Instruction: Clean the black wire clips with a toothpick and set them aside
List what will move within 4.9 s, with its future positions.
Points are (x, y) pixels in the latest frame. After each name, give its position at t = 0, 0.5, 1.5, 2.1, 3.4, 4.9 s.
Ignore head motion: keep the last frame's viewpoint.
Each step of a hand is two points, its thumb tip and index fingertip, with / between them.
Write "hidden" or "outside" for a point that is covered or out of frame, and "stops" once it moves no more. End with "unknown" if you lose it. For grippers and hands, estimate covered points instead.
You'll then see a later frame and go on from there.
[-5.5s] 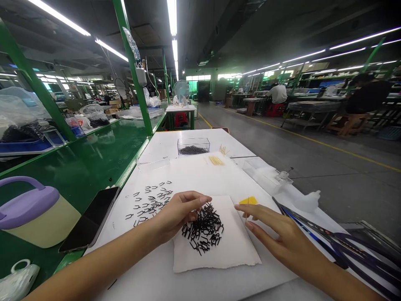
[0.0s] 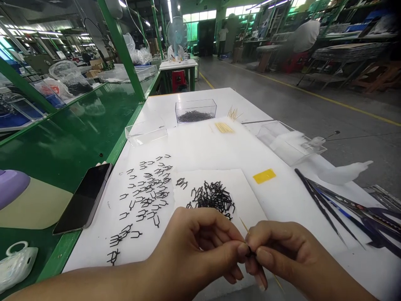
wooden toothpick: (258, 249) (258, 249) (260, 252) (260, 253) (260, 251) (257, 240)
left hand: (269, 269)/(246, 250) (267, 279)/(249, 255) (267, 278)/(250, 254) (271, 245)/(252, 239) (259, 244)/(251, 252) (243, 248)/(248, 253)
right hand: (249, 250)/(248, 255) (252, 253)/(252, 259) (253, 256)/(251, 262) (251, 259)/(254, 267) (252, 252)/(251, 258) (246, 243)/(246, 249)

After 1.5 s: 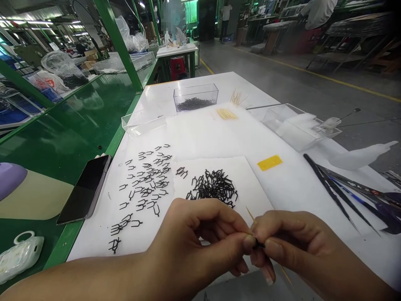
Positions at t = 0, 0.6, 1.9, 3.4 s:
wooden toothpick: (266, 241) (266, 242) (266, 239) (262, 228)
left hand: (274, 268)/(255, 243) (280, 233)/(257, 227) (265, 232)/(256, 241) (246, 236)/(253, 241)
right hand: (257, 244)/(256, 251) (256, 248)/(258, 256) (256, 240)/(256, 246) (249, 231)/(250, 237)

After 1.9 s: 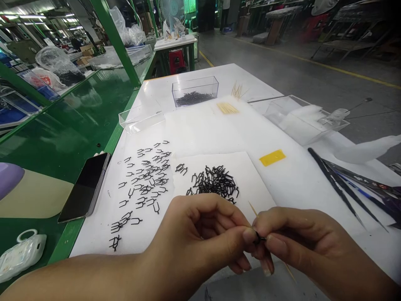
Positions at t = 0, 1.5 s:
wooden toothpick: (269, 238) (265, 226)
left hand: (269, 232)/(259, 241) (249, 235)/(256, 241)
right hand: (259, 239)/(259, 246) (252, 229)/(253, 236)

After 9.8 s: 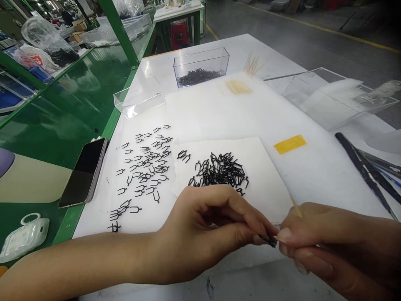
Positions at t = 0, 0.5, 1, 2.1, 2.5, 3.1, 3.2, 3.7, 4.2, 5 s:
black wire clip: (272, 241) (272, 240) (276, 229) (275, 237) (278, 241) (277, 243) (277, 243) (276, 243) (273, 234) (274, 237)
left hand: (270, 235)/(269, 242) (272, 237)/(266, 240) (269, 240)/(267, 231) (274, 257)/(264, 229) (265, 255)/(272, 243) (258, 247)/(272, 246) (259, 248)/(273, 247) (259, 249)/(277, 246) (283, 258)/(262, 229) (285, 267)/(266, 234)

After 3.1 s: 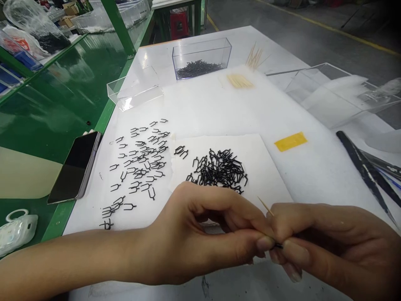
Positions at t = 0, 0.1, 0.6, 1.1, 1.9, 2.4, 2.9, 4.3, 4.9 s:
black wire clip: (278, 245) (278, 245) (277, 244) (274, 235) (275, 238) (277, 243) stops
left hand: (257, 249)/(273, 248) (258, 249)/(274, 249) (258, 250)/(279, 249) (284, 261)/(262, 230) (287, 271)/(268, 236) (287, 275)/(269, 242) (287, 274)/(272, 242) (290, 272)/(272, 240) (285, 271)/(265, 241)
right hand: (273, 245)/(277, 260) (272, 245)/(277, 263) (274, 245)/(277, 258) (272, 230)/(268, 243) (264, 232)/(268, 249) (269, 239)/(274, 255) (266, 239)/(277, 259) (275, 239)/(272, 252) (272, 245)/(268, 251)

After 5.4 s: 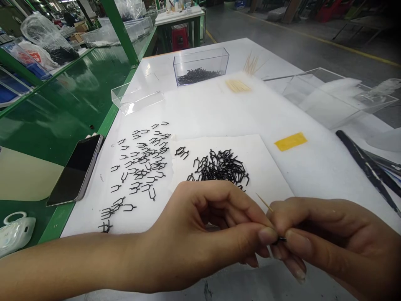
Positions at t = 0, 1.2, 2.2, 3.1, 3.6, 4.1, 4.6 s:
wooden toothpick: (266, 205) (262, 206) (270, 193) (270, 207) (272, 207) (270, 205) (308, 223)
black wire clip: (281, 239) (280, 242) (284, 236) (289, 247) (288, 246) (285, 244) (272, 216)
left hand: (296, 274)/(273, 236) (286, 261)/(270, 239) (276, 234)/(280, 244) (264, 244)/(287, 252) (265, 240)/(286, 251) (262, 238)/(279, 243) (270, 220)/(276, 227)
right hand: (280, 239)/(275, 244) (277, 245)/(276, 246) (282, 221)/(270, 223) (291, 243)/(284, 242) (288, 245)/(284, 243) (277, 251)/(277, 246) (285, 212)/(273, 213)

